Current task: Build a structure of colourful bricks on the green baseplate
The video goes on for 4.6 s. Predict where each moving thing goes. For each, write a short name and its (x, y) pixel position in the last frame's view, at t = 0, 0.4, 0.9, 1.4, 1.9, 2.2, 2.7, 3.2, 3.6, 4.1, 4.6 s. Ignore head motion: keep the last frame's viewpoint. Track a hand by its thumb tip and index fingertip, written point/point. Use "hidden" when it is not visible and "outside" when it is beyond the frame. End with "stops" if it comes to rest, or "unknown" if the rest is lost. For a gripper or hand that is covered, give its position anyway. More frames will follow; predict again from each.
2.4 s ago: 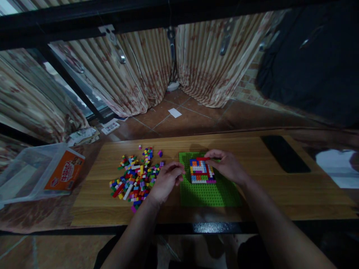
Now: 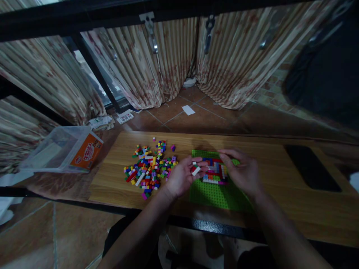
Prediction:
long white brick: (196, 171) (197, 171) (194, 169) (200, 164) (198, 162) (193, 162) (197, 163) (192, 160) (191, 159) (195, 163) (197, 165)
small white brick: (195, 164) (195, 163) hidden hidden hidden hidden hidden (200, 168) (225, 158) (218, 164) (214, 161)
left hand: (192, 156)/(201, 160) (188, 152)/(203, 160) (194, 156)/(198, 163) (206, 169)/(203, 172) (202, 165)/(201, 169) (194, 161)/(195, 164) (195, 162)/(197, 162) (193, 159)/(195, 164) (188, 160)/(191, 162) (194, 163)/(196, 166) (196, 164)/(198, 168)
right hand: (221, 156)/(216, 154) (199, 173)/(197, 168) (198, 171)/(196, 169) (204, 166)/(203, 165) (208, 165)/(206, 165) (194, 177)/(193, 172) (207, 168)/(204, 168) (202, 170)/(197, 166) (221, 158)/(223, 159) (218, 164)/(216, 164) (216, 162)/(211, 160)

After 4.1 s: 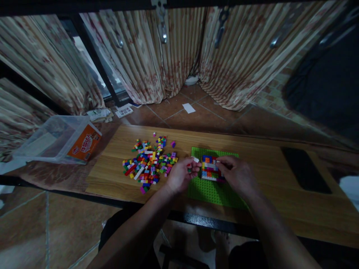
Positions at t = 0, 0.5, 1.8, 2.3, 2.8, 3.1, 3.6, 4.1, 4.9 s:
long white brick: (196, 159) (197, 162) (196, 163) (196, 163) (196, 164) (198, 164) hidden hidden (176, 175)
small red brick: hidden hidden hidden hidden hidden hidden (194, 173) (189, 167) (182, 157)
small green brick: (189, 170) (190, 172) hidden hidden hidden hidden hidden hidden (179, 159)
left hand: (194, 160)/(196, 162) (196, 160)/(198, 164) (198, 162)/(201, 168) (197, 162)/(201, 167) (198, 162)/(200, 168) (200, 162)/(202, 169) (201, 164)/(202, 168) (180, 157)/(181, 149) (179, 150)/(186, 151)
right hand: (218, 162)/(215, 162) (215, 160)/(211, 157) (216, 160)/(213, 157) (219, 157)/(220, 154) (215, 158)/(213, 157) (214, 157)/(213, 157) (204, 164)/(202, 160) (187, 173)/(185, 173) (191, 168)/(190, 168)

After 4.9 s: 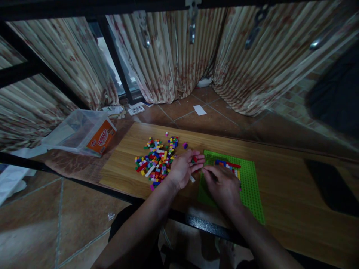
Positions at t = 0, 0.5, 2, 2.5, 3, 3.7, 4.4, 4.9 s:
small red brick: (195, 159) (202, 164) (221, 168) (218, 167) (219, 166) hidden hidden hidden
small green brick: (192, 161) (199, 164) hidden hidden hidden hidden (205, 170) (209, 170)
left hand: (192, 151)/(200, 153) (202, 157)/(207, 157) (214, 169)/(216, 169) (212, 173)/(218, 168) (215, 174)/(220, 167) (214, 175)/(221, 170) (207, 164)/(212, 160) (206, 154)/(218, 160)
right hand: (204, 171)/(202, 171) (202, 170)/(204, 165) (222, 171)/(220, 170) (222, 168)/(221, 170) (223, 168)/(219, 169) (222, 173)/(216, 170) (228, 169)/(223, 165) (213, 174)/(208, 170)

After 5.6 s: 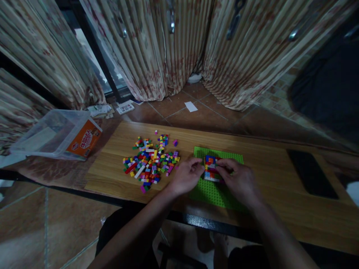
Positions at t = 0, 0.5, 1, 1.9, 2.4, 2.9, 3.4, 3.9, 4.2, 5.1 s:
small yellow brick: hidden hidden hidden hidden hidden hidden hidden hidden (207, 168) (227, 162)
left hand: (204, 167)/(204, 163) (207, 172)/(208, 168) (208, 172)/(208, 166) (208, 174)/(209, 164) (208, 176)/(209, 166) (172, 162)/(178, 156) (177, 162)/(181, 161) (205, 171)/(207, 170) (208, 170)/(209, 169) (200, 167)/(205, 167)
right hand: (218, 166)/(215, 165) (214, 165)/(211, 162) (216, 164)/(215, 161) (214, 162)/(217, 164) (215, 164)/(216, 164) (216, 163)/(216, 164) (216, 163)/(216, 164) (204, 170)/(203, 166) (206, 171)/(204, 166) (228, 164)/(225, 162)

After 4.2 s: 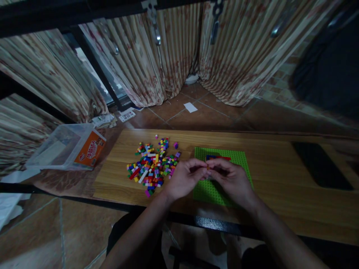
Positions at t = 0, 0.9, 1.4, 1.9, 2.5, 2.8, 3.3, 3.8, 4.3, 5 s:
small yellow brick: (208, 168) (228, 160) (219, 163) (219, 161) hidden hidden hidden hidden hidden hidden
left hand: (209, 170)/(209, 169) (202, 167)/(206, 167) (202, 172)/(208, 171) (202, 173)/(209, 171) (202, 172)/(209, 173) (202, 173)/(209, 173) (202, 172)/(209, 173) (203, 173)/(208, 174) (204, 168)/(206, 165) (210, 169)/(208, 166)
right hand: (206, 171)/(205, 166) (229, 162)/(226, 160) (222, 164)/(219, 164) (221, 163)/(221, 165) (217, 164)/(219, 166) (223, 161)/(221, 162) (220, 160)/(220, 160) (220, 160)/(221, 157) (219, 162)/(215, 160) (208, 171)/(202, 169)

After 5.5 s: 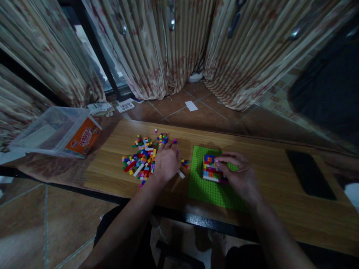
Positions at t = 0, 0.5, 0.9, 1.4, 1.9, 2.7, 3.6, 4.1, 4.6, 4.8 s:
small purple brick: hidden hidden (185, 153) (191, 159) (198, 161) (203, 170) (221, 164) (221, 163) (218, 160) (218, 160)
left hand: (178, 153)/(179, 147) (180, 154)/(180, 155) (185, 154)/(187, 153) (192, 161)/(196, 158) (198, 164)/(201, 158) (204, 171)/(208, 162) outside/(223, 237) unknown
right hand: (218, 162)/(216, 161) (213, 165)/(213, 163) (214, 163)/(214, 160) (213, 163)/(214, 160) (219, 161)/(216, 155) (203, 174)/(198, 166) (220, 165)/(219, 161) (222, 163)/(219, 160) (222, 162)/(217, 164) (221, 161)/(217, 164)

